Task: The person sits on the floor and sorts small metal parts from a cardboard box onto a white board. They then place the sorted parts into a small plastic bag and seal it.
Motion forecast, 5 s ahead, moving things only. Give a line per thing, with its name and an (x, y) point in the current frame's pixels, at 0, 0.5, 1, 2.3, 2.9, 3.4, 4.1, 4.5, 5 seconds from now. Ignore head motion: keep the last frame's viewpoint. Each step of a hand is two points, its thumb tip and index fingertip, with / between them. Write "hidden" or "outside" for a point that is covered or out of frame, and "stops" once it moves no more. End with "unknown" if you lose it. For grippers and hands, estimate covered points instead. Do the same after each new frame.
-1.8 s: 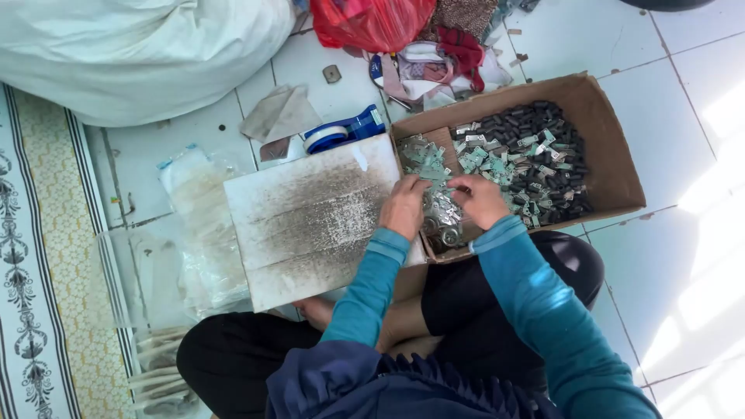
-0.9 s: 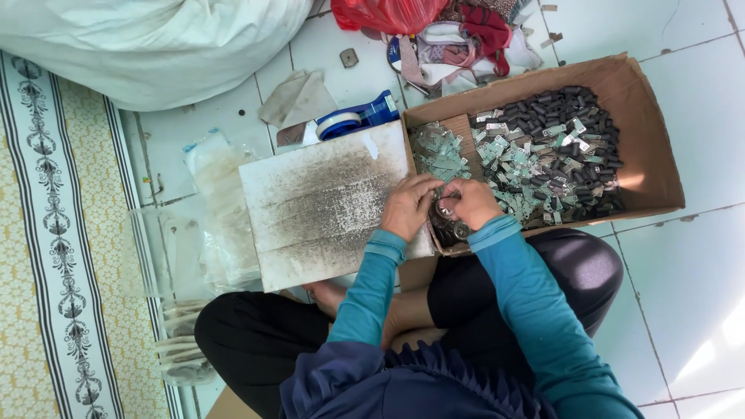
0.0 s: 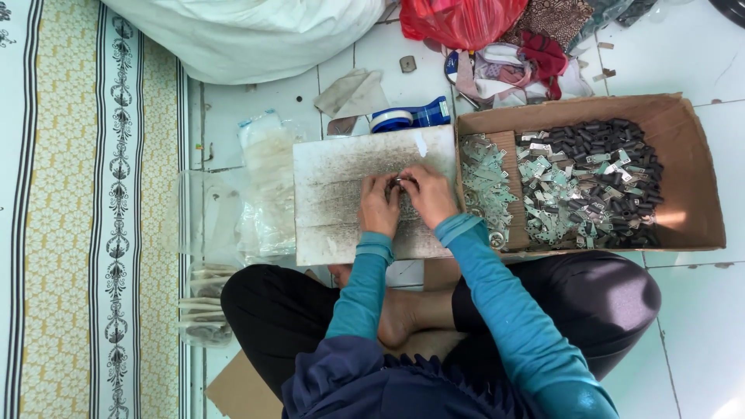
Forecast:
round silver metal disc: hidden hidden hidden hidden hidden (453, 191) (414, 201) (402, 200) (402, 200)
left hand: (394, 186)/(394, 175) (479, 197)/(485, 186) (471, 203)/(476, 189) (433, 194)/(437, 185) (478, 214)/(479, 207) (452, 202)/(453, 191) (418, 201)/(416, 192) (481, 209)/(481, 206) (475, 205)/(483, 191)
right hand: (403, 180)/(404, 172) (484, 183)/(487, 177) (485, 198)/(481, 191) (455, 183)/(458, 177) (487, 211)/(488, 199) (460, 188)/(461, 182) (443, 184)/(442, 177) (485, 208)/(486, 199) (482, 206)/(482, 198)

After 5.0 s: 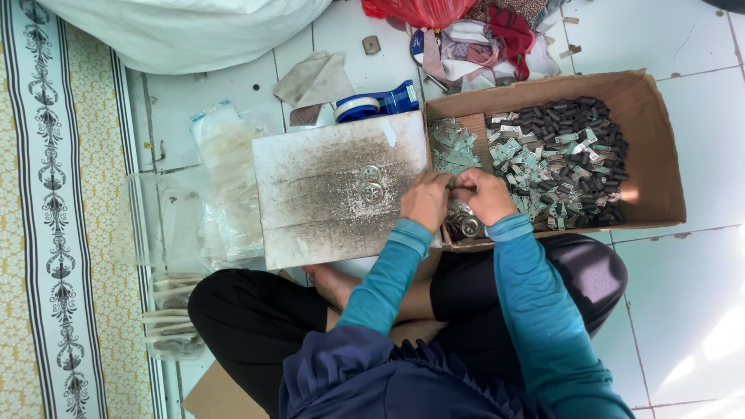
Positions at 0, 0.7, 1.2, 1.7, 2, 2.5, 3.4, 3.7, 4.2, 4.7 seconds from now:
round silver metal disc: (453, 186) (380, 182) (380, 184) (380, 184) (380, 184) (380, 184) (380, 184) (380, 184) (380, 184) hidden
round silver metal disc: hidden hidden hidden hidden (458, 207) (430, 186) (383, 172) stops
round silver metal disc: hidden hidden hidden hidden hidden hidden hidden hidden (417, 197) (378, 194)
left hand: (446, 192)/(454, 177) (372, 183)/(371, 169) (450, 202)/(457, 194) (444, 201)/(454, 194) (447, 200)/(454, 192) (424, 189)/(424, 172) (458, 194)/(465, 184) (456, 211)/(457, 201) (412, 203)/(412, 187) (374, 201)/(371, 187)
right hand: (453, 193)/(453, 184) (386, 173)/(384, 163) (457, 205)/(461, 200) (457, 213)/(458, 206) (468, 204)/(462, 199) (439, 182)/(437, 162) (462, 194)/(464, 183) (466, 214)/(462, 198) (424, 202)/(428, 191) (386, 190)/(388, 178)

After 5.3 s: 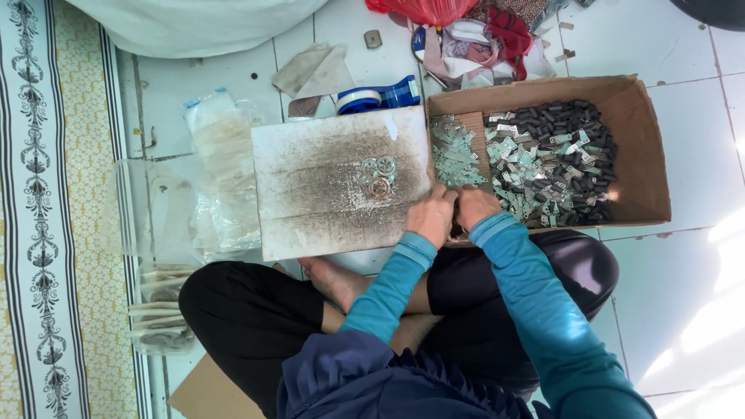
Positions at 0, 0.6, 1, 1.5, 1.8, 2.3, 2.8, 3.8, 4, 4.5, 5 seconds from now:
round silver metal disc: hidden (445, 188) (370, 196) stops
round silver metal disc: hidden hidden hidden hidden hidden (453, 190) (376, 183) (385, 184) stops
round silver metal disc: hidden hidden hidden hidden hidden hidden hidden hidden (462, 209) (441, 186) (385, 189)
left hand: (450, 210)/(455, 197) (441, 194)/(445, 178) (368, 200)/(363, 192) (454, 198)/(459, 202) (454, 210)/(455, 211) (452, 188)/(454, 177) (379, 188)/(372, 183) (453, 205)/(453, 210) (455, 199)/(458, 195) (440, 186)/(442, 177) (381, 190)/(375, 175)
right hand: (456, 210)/(452, 193) (455, 188)/(453, 179) (375, 194)/(374, 186) (470, 195)/(471, 189) (462, 207)/(470, 209) (465, 194)/(460, 189) (385, 177)/(384, 172) (467, 214)/(470, 207) (465, 208)/(464, 202) (448, 182)/(447, 173) (398, 179)/(393, 168)

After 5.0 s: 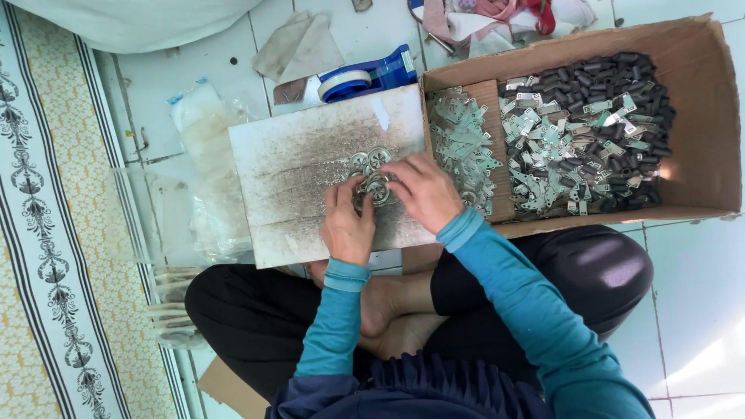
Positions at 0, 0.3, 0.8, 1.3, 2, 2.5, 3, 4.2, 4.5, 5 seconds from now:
round silver metal disc: hidden hidden hidden (403, 191) (386, 190) (365, 196) stops
left hand: (369, 196)/(361, 179) (453, 191)/(459, 188) (454, 190)/(456, 194) (403, 184)/(408, 176) (401, 175)/(407, 165) (469, 156)/(479, 150) (463, 144)/(474, 139) (447, 136)/(465, 121) (438, 139)/(455, 115) (446, 136)/(460, 116)
right hand: (389, 180)/(382, 168) (472, 188)/(475, 178) (479, 193)/(473, 188) (415, 190)/(412, 178) (456, 172)/(458, 165) (457, 191)/(460, 194) (477, 214)/(478, 216) (483, 206)/(470, 210) (479, 139)/(484, 117) (469, 169)/(463, 120)

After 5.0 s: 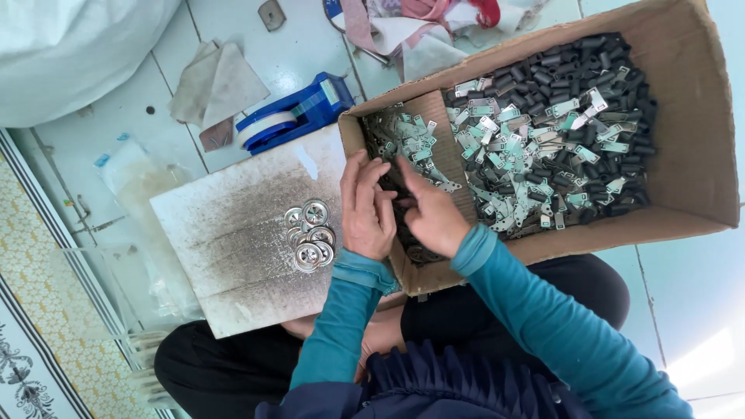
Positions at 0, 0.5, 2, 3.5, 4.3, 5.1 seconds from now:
right hand: (415, 211)/(400, 155) (427, 190)/(398, 164) (434, 164)/(427, 154) (394, 189)/(388, 144) (383, 180)/(385, 138) (433, 154)/(415, 110)

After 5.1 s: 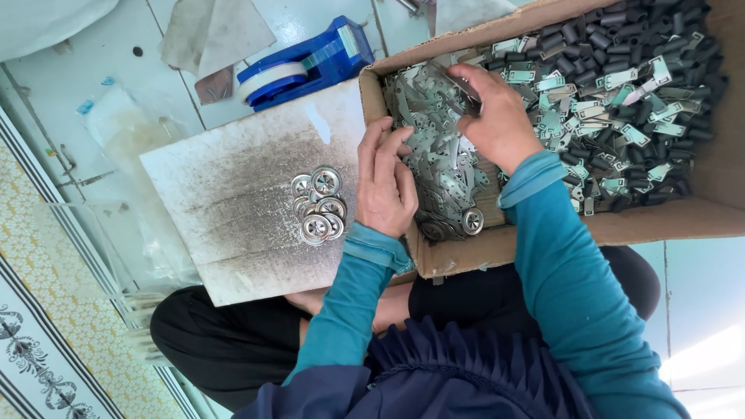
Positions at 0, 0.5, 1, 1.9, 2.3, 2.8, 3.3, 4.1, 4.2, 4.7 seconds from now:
right hand: (465, 124)/(449, 70) (438, 117)/(443, 55) (458, 102)/(467, 54) (447, 180)/(477, 173) (428, 192)/(451, 167) (424, 190)/(436, 165) (435, 126)/(442, 111) (452, 190)/(461, 181) (441, 201)/(452, 188) (421, 206)/(431, 181)

